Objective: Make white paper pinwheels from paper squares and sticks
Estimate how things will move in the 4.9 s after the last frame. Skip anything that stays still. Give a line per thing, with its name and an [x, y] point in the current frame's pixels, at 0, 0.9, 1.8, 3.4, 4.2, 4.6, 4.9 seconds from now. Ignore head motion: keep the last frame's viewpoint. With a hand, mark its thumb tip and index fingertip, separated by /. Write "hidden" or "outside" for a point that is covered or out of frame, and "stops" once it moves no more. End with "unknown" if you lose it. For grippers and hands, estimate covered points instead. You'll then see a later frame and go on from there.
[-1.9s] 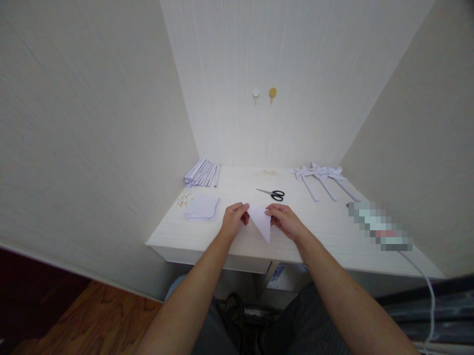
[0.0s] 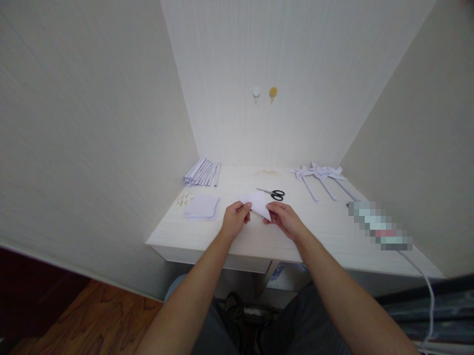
creased white paper square: [258, 203] [258, 201] [258, 211] [267, 211] [260, 210] stops
left hand: [254, 202]/[249, 213] [242, 196]/[248, 211] [251, 209]/[245, 200] [262, 214]/[260, 207] [249, 208]/[249, 201] stops
right hand: [264, 204]/[260, 203] [262, 206]/[260, 204] [257, 212]/[257, 209] [262, 207]/[262, 204] stops

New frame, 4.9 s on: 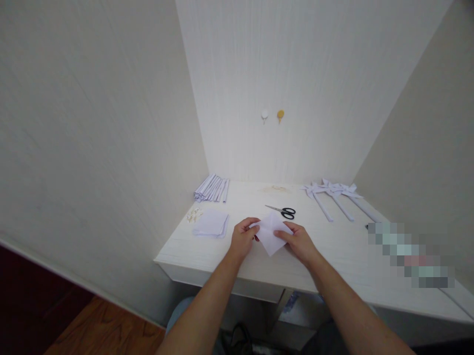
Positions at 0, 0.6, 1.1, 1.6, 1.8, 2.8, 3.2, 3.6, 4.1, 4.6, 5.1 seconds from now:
creased white paper square: [271, 233] [270, 232] [286, 275] [283, 339] [259, 327] [257, 260] [242, 232] [241, 227] [241, 203] [243, 181] [261, 141]
black-handled scissors: [282, 211] [282, 211] [282, 211] [282, 211] [282, 211] [282, 211] [281, 210] [283, 228] [287, 249] [290, 264] [309, 229]
left hand: [261, 226]/[260, 223] [262, 224]/[262, 221] [275, 269]/[266, 255] [277, 324]/[274, 312] [247, 307]/[244, 297] [254, 245]/[251, 253] [239, 223]/[232, 231] [240, 224]/[234, 222] [234, 200]/[235, 206] [231, 178]/[226, 186] [252, 141]/[245, 153]
right hand: [272, 225]/[271, 229] [274, 227]/[272, 226] [291, 269]/[288, 269] [288, 330]/[280, 323] [274, 324]/[269, 299] [275, 250]/[273, 245] [285, 210]/[286, 206] [289, 228]/[291, 224] [287, 254]/[292, 252] [291, 270]/[303, 277] [311, 242]/[304, 249]

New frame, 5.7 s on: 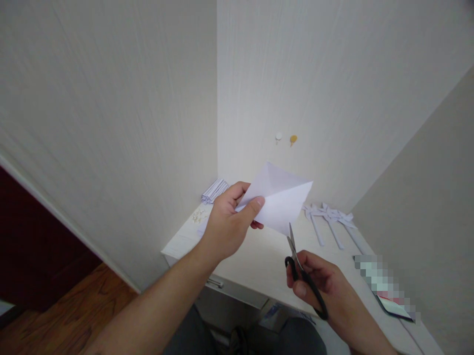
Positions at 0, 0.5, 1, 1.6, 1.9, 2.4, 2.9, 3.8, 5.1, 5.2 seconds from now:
creased white paper square: [276, 197] [276, 199] [276, 198] [274, 204] [274, 205] [278, 209] [274, 211] [275, 219] [271, 229] [271, 228]
black-handled scissors: [297, 264] [295, 265] [298, 265] [295, 267] [293, 267] [294, 264] [294, 266] [291, 268] [289, 276] [289, 274]
left hand: [268, 198]/[263, 200] [269, 202]/[264, 201] [270, 200]/[262, 204] [270, 204]/[262, 205] [269, 204]/[261, 206] [271, 210]/[264, 212] [269, 211]/[261, 214] [269, 218]/[261, 219] [263, 228]/[256, 229] [263, 227]/[256, 229]
right hand: [287, 283]/[289, 283] [280, 284]/[289, 284] [282, 284]/[293, 287] [279, 288]/[298, 292] [280, 285]/[303, 292] [279, 286]/[300, 289] [281, 283]/[303, 293] [279, 286]/[298, 295] [270, 299]/[299, 310] [273, 299]/[300, 310]

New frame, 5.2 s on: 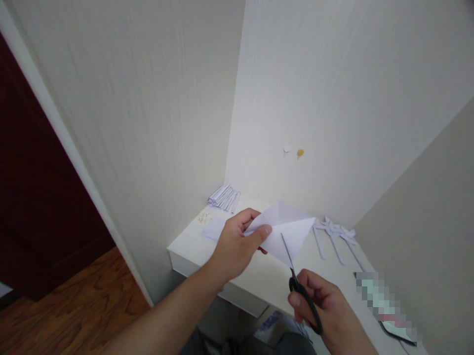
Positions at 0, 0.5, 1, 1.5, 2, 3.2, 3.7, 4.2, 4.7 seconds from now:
creased white paper square: [281, 229] [282, 230] [278, 229] [274, 224] [274, 217] [278, 221] [279, 222] [279, 222] [268, 232]
black-handled scissors: [293, 275] [295, 276] [289, 277] [349, 247] [284, 274] [283, 274] [284, 272] [284, 272] [338, 255]
left hand: [275, 227]/[267, 230] [278, 228]/[270, 229] [275, 224]/[267, 226] [272, 217]/[267, 219] [266, 212]/[261, 212] [266, 215]/[262, 216] [268, 216]/[263, 217] [269, 217]/[263, 218] [263, 224]/[257, 217]
right hand: [281, 290]/[303, 306] [287, 290]/[305, 306] [276, 297]/[297, 306] [313, 248]/[319, 244] [277, 289]/[281, 301] [269, 292]/[283, 302] [275, 290]/[281, 299] [274, 285]/[283, 295] [300, 263]/[308, 258]

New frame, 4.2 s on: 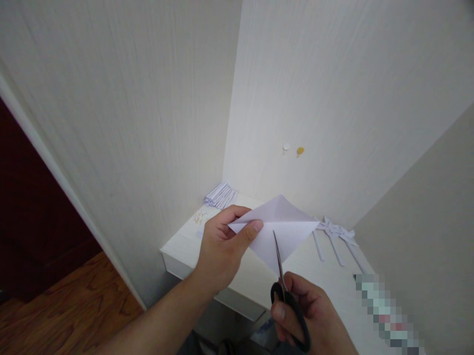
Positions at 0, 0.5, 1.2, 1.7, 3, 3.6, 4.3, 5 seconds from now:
creased white paper square: [277, 227] [265, 237] [297, 235] [287, 233] [285, 229] [273, 217] [273, 221] [274, 221]
black-handled scissors: [282, 282] [342, 263] [331, 256] [321, 256] [316, 259] [293, 277] [276, 283] [276, 282]
left hand: [265, 221]/[259, 222] [259, 228]/[252, 219] [282, 243]/[269, 235] [275, 235]/[272, 247] [276, 230]/[269, 244] [262, 217]/[256, 236] [263, 220]/[256, 242] [266, 220]/[258, 242]
right hand: [271, 301]/[280, 308] [299, 271]/[308, 264] [299, 243]/[306, 249] [293, 252]/[297, 261] [288, 253]/[289, 256] [277, 284]/[275, 282] [261, 297]/[263, 305] [261, 299]/[267, 308]

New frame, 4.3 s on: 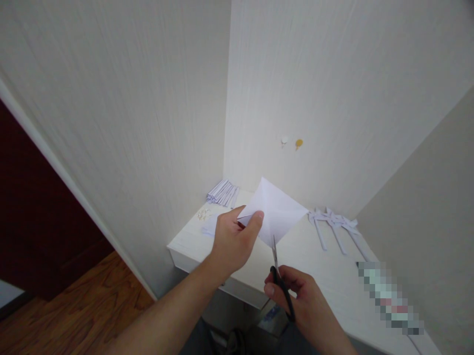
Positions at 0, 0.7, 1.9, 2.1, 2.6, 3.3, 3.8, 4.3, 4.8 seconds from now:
creased white paper square: [271, 212] [271, 212] [273, 213] [275, 216] [278, 220] stops
left hand: [261, 212]/[256, 233] [263, 211]/[258, 233] [265, 212]/[259, 235] [267, 216]/[260, 237] [269, 219]/[261, 240] stops
right hand: [263, 284]/[265, 291] [263, 285]/[269, 293] [268, 284]/[281, 299] [266, 283]/[281, 298] stops

